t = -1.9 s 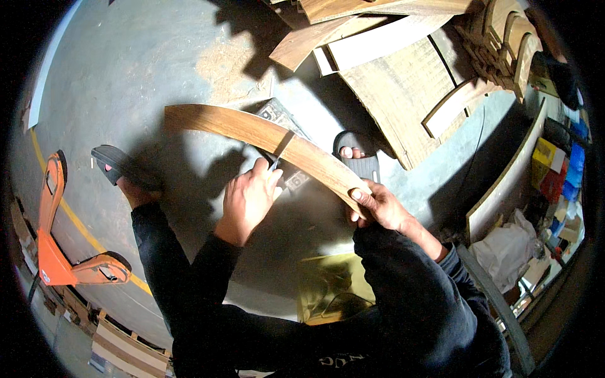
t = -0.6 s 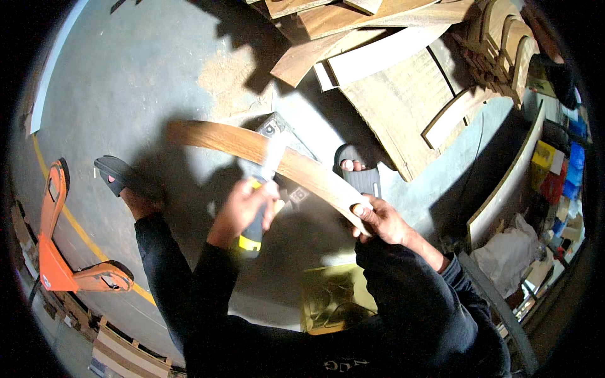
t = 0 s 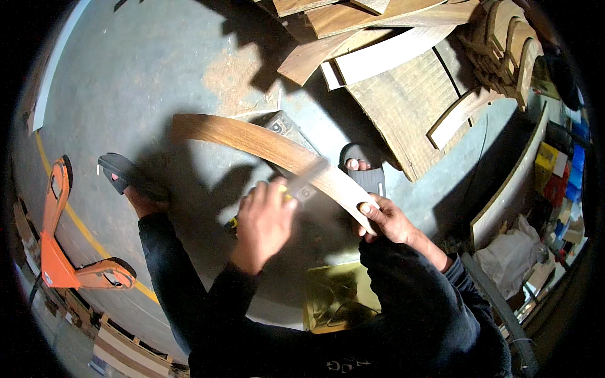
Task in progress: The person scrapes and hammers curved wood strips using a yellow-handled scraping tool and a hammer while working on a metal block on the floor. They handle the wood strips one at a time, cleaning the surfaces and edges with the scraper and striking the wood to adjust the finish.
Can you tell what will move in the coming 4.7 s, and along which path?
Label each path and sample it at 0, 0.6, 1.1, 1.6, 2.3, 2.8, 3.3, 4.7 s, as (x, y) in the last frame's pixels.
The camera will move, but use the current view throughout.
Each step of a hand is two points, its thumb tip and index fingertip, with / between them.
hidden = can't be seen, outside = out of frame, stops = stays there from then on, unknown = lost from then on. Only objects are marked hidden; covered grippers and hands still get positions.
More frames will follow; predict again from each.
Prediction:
curved wood strip: (285, 154) (286, 155) (282, 175) (281, 171) (289, 169) (285, 148) (292, 148) (320, 133)
yellow-and-black handled scraper: (282, 193) (275, 183) (215, 168) (279, 201) (234, 170) (261, 187) (286, 186) (234, 191)
claw hammer with wooden handle: hidden hidden (272, 219) (272, 219) (272, 219) hidden hidden (247, 219)
left hand: (292, 198)/(282, 181) (285, 194)/(271, 176) (220, 173)/(215, 161) (289, 206)/(271, 190) (253, 170)/(240, 158) (260, 177)/(274, 185) (302, 194)/(289, 190) (271, 232)/(266, 221)
right hand: (363, 204)/(356, 208) (362, 206)/(356, 209) (358, 211)/(356, 213) (360, 212)/(355, 215) (365, 214)/(363, 214) (365, 201)/(356, 206) (364, 201)/(358, 206) (341, 152)/(315, 139)

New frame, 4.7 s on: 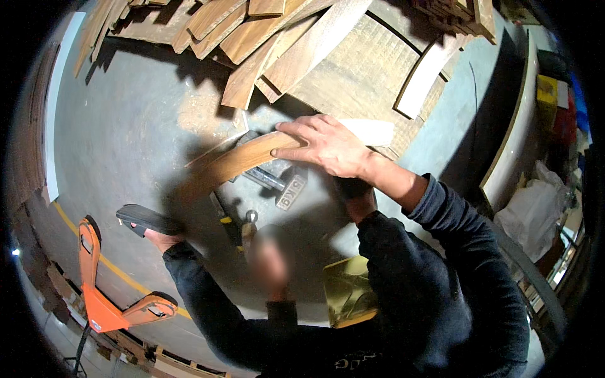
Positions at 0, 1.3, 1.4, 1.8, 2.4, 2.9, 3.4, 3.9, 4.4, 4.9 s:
claw hammer with wooden handle: (251, 234) (259, 198) (251, 194) (255, 193) (233, 200) (247, 220) (239, 185) (263, 191) (251, 185) (246, 193)
left hand: (275, 241)/(268, 232) (270, 203)/(259, 196) (262, 199)/(251, 192) (259, 200)/(252, 190) (249, 209)/(237, 199) (261, 228)/(259, 222) (244, 200)/(234, 183) (261, 205)/(254, 189) (258, 205)/(248, 190) (256, 209)/(239, 188)
right hand: (309, 155)/(278, 151) (299, 143)/(297, 137) (298, 144)/(296, 138) (297, 139)/(293, 134) (297, 151)/(284, 141) (294, 154)/(281, 136) (299, 149)/(295, 138) (292, 140)/(294, 134) stops

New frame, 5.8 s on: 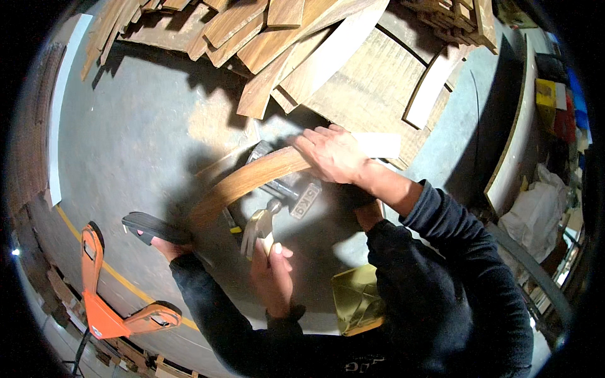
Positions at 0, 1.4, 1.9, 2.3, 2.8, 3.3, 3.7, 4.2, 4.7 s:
curved wood strip: (289, 159) (291, 165) (294, 163) (302, 161) (316, 168) (325, 192) (331, 191) stops
yellow-and-black handled scraper: (233, 227) (233, 227) (233, 227) (233, 227) (225, 263) (285, 232) (292, 240) (291, 235) (292, 230)
claw hammer with wooden handle: (263, 236) (267, 217) (251, 231) (275, 224) stops
left hand: (274, 246)/(281, 246) (280, 224)/(268, 208) (273, 242)/(263, 231) (270, 228)/(255, 217) (241, 249)/(224, 249) (290, 239)/(283, 220) (297, 247)/(295, 228) (305, 239)/(297, 227) (308, 232)/(299, 220)
right hand: (309, 163)/(306, 150) (306, 158)/(307, 151) (307, 159)/(307, 151) (318, 179)/(309, 142) (356, 165)/(332, 144) (341, 170)/(333, 162) (338, 166)/(336, 159) (342, 166)/(340, 159) (343, 164)/(343, 157)

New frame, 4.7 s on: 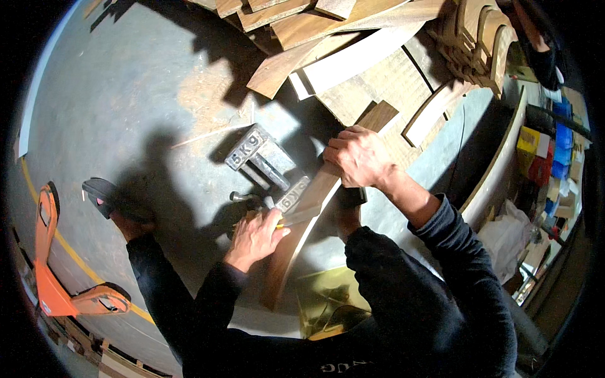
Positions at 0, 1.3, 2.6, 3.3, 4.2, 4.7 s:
curved wood strip: (317, 191) (305, 197) (304, 195) (306, 198) (305, 187) (307, 183)
yellow-and-black handled scraper: (276, 224) (256, 227) (259, 227) (242, 251) (261, 261) (284, 219)
left hand: (285, 228)/(277, 214) (277, 231)/(264, 221) (278, 228)/(262, 219) (237, 239)/(251, 240) (262, 263)/(251, 240) (283, 233)/(284, 201)
right hand: (335, 164)/(336, 157) (318, 169)/(320, 162) (314, 167)/(322, 162) (322, 166)/(319, 160) (325, 161)/(325, 155) (322, 163)/(324, 155)

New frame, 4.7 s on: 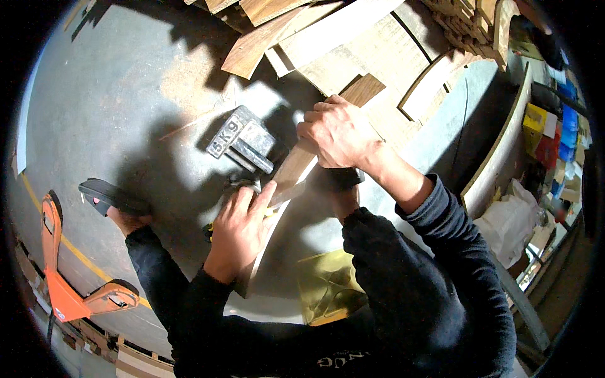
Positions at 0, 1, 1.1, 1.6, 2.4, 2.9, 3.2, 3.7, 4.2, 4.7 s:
curved wood strip: (297, 164) (296, 165) (297, 165) (294, 165) (285, 167) stops
yellow-and-black handled scraper: (261, 209) (262, 204) (266, 199) (268, 194) stops
left hand: (273, 218)/(272, 185) (273, 212)/(259, 196) (268, 208)/(262, 189) (267, 207)/(263, 193) (259, 203)/(256, 188) (259, 199)/(258, 191) (258, 203)/(257, 191) (256, 205)/(257, 198) (259, 205)/(255, 194) (260, 205)/(259, 200)

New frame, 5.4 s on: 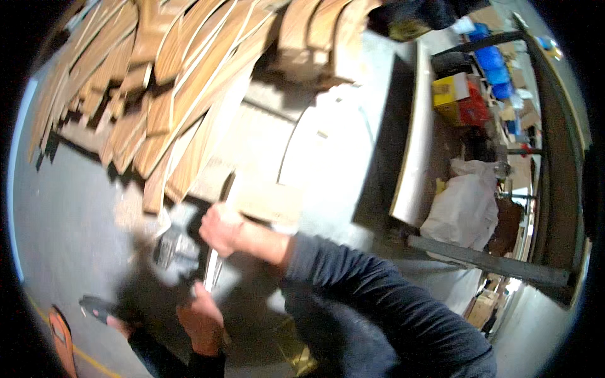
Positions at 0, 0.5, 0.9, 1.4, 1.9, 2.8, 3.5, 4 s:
yellow-and-black handled scraper: hidden hidden hidden hidden hidden (182, 283) (203, 286) (204, 290)
left hand: (202, 290)/(202, 295) (204, 286)/(202, 283) (202, 282)/(199, 286) (207, 285)/(204, 286) (201, 275)/(197, 266) (192, 286)/(180, 272) (204, 299)/(196, 281) (201, 303)/(191, 276)
right hand: (221, 244)/(222, 238) (222, 241)/(214, 232) (222, 240)/(217, 234) (221, 237)/(217, 233) (215, 237)/(214, 231) (231, 240)/(228, 234) (226, 233)/(232, 228) (228, 233)/(233, 230)

